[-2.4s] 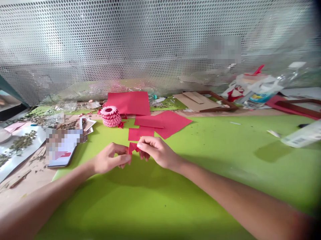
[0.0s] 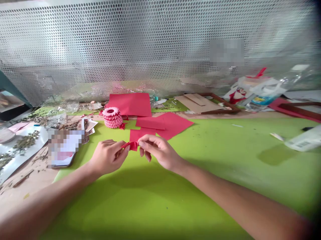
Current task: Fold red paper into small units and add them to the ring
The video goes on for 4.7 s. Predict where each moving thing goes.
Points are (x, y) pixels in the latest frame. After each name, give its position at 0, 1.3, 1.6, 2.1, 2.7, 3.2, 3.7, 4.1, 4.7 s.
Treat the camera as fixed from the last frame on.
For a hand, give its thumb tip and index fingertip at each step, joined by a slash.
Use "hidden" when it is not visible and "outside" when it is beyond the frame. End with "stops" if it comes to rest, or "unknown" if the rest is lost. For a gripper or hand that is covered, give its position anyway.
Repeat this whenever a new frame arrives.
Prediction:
small folded red paper piece: (132, 145) (133, 150) (133, 147) (133, 148) (137, 142) (135, 152) (134, 158) (134, 153) (137, 145)
large red paper sheet: (172, 125) (172, 125) (172, 125) (172, 125) (172, 125) (172, 125) (172, 125) (109, 133) (107, 166)
left hand: (128, 146)/(123, 154) (130, 152)/(126, 159) (128, 147)/(124, 156) (129, 149)/(125, 158) (133, 153)/(135, 141) (136, 145)/(132, 147) (135, 150)/(133, 148) (122, 135)/(116, 142) (123, 148)/(122, 142)
right hand: (139, 143)/(139, 149) (133, 154)/(138, 156) (139, 144)/(138, 154) (136, 147)/(136, 155) (141, 141)/(141, 148) (137, 146)/(138, 153) (134, 152)/(142, 161) (136, 149)/(141, 158) (140, 142)/(145, 151)

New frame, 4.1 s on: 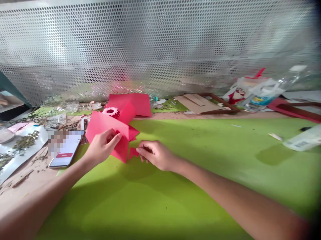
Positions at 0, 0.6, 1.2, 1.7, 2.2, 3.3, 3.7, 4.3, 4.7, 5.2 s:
small folded red paper piece: (133, 153) (137, 145) (130, 161) (127, 179) (126, 180) (128, 177) (138, 150) (211, 83) (221, 82) (203, 90)
large red paper sheet: (108, 133) (106, 166) (107, 166) (107, 166) (107, 166) (107, 166) (110, 162) (170, 93) (196, 116) (184, 119)
red paper strip: (127, 113) (127, 113) (127, 113) (127, 113) (144, 119) (142, 122) stops
left hand: (122, 135)/(115, 142) (122, 148)/(121, 142) (122, 144)/(120, 133) (136, 131)/(135, 118) (149, 131)/(143, 125) (124, 137)/(125, 132) (108, 186)/(110, 157) (157, 83)/(152, 74) (186, 116)/(189, 113) (190, 130)/(186, 124)
right hand: (135, 149)/(140, 158) (139, 142)/(144, 150) (134, 157)/(136, 163) (131, 175)/(127, 177) (131, 176)/(129, 177) (133, 173)/(129, 175) (143, 147)/(146, 153) (216, 86)/(212, 92) (226, 86)/(222, 92) (208, 93)/(206, 98)

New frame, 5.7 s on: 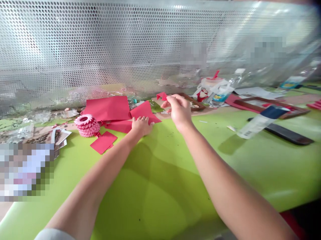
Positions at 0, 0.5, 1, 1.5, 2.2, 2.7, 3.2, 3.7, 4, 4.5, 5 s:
small folded red paper piece: (162, 96) (156, 108) (149, 121) (113, 131) (107, 155) (108, 158) (111, 160) (110, 157) stops
large red paper sheet: (144, 113) (144, 123) stops
left hand: (154, 122)/(149, 118) (140, 138)/(138, 130) (120, 166)/(123, 154) (95, 142)/(94, 149) (102, 151)/(105, 171) (101, 161)/(107, 160) (104, 166)/(108, 162) (102, 160)/(105, 160) (104, 164)/(106, 162) (107, 163)/(108, 162) (108, 160)/(108, 153)
right hand: (167, 97)/(166, 103) (160, 108)/(158, 113) (154, 121)/(152, 124) (118, 132)/(123, 139) (108, 156)/(116, 164) (106, 158)/(115, 166) (106, 157)/(111, 162) (107, 155)/(113, 159) (106, 157)/(113, 161) (107, 161)/(112, 162) (109, 163)/(111, 164)

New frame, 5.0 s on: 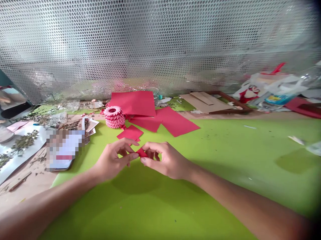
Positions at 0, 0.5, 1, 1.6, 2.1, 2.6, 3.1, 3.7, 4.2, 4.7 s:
left hand: (138, 155)/(137, 147) (137, 156)/(134, 162) (136, 152)/(134, 164) (135, 153)/(133, 151) (133, 152)/(130, 154) (132, 153)/(129, 153) (132, 153)/(131, 154) (133, 154)/(134, 154) (118, 138)/(119, 137) (79, 127)/(75, 131)

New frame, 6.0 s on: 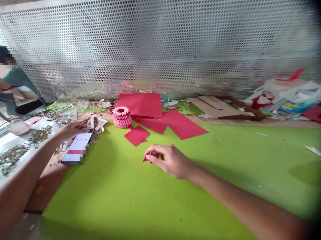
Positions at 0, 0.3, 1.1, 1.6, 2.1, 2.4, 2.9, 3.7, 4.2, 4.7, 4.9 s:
small folded red paper piece: (145, 159) (145, 158) (147, 156) (147, 157) (147, 157) (149, 153) (151, 153) (145, 149) stops
left hand: (91, 130)/(86, 130) (86, 120)/(84, 128) (83, 119)/(81, 123) (91, 128)/(85, 130) unknown
right hand: (146, 156)/(146, 160) (146, 156)/(146, 160) (147, 155)/(143, 152) (147, 156)/(143, 152) (148, 155)/(145, 152) (150, 149)/(152, 148) (150, 148)/(154, 148) (150, 154)/(147, 154) (150, 150)/(148, 151) (147, 149)/(147, 146) (149, 149)/(148, 149)

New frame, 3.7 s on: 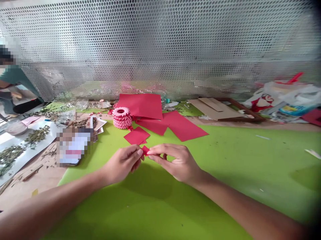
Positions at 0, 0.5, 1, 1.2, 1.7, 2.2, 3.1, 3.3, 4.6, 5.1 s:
small folded red paper piece: (145, 151) (144, 150) (144, 150) (144, 151) (141, 151) (143, 151) (144, 149) (144, 149) (140, 147) (140, 145)
left hand: (143, 149)/(138, 163) (143, 150)/(138, 162) (144, 153)/(138, 162) (143, 152)/(137, 161) (143, 153)/(141, 149) (140, 153)/(142, 154) (139, 151)/(142, 154) (139, 152)/(142, 154) (140, 150)/(140, 144) (141, 147)/(140, 157)
right hand: (150, 156)/(147, 156) (151, 152)/(149, 153) (147, 151)/(147, 147) (149, 151)/(148, 151) (148, 156)/(147, 155) (148, 154)/(146, 154) (148, 154)/(147, 154) (149, 154)/(147, 154) (147, 151)/(146, 152) (149, 146)/(145, 152)

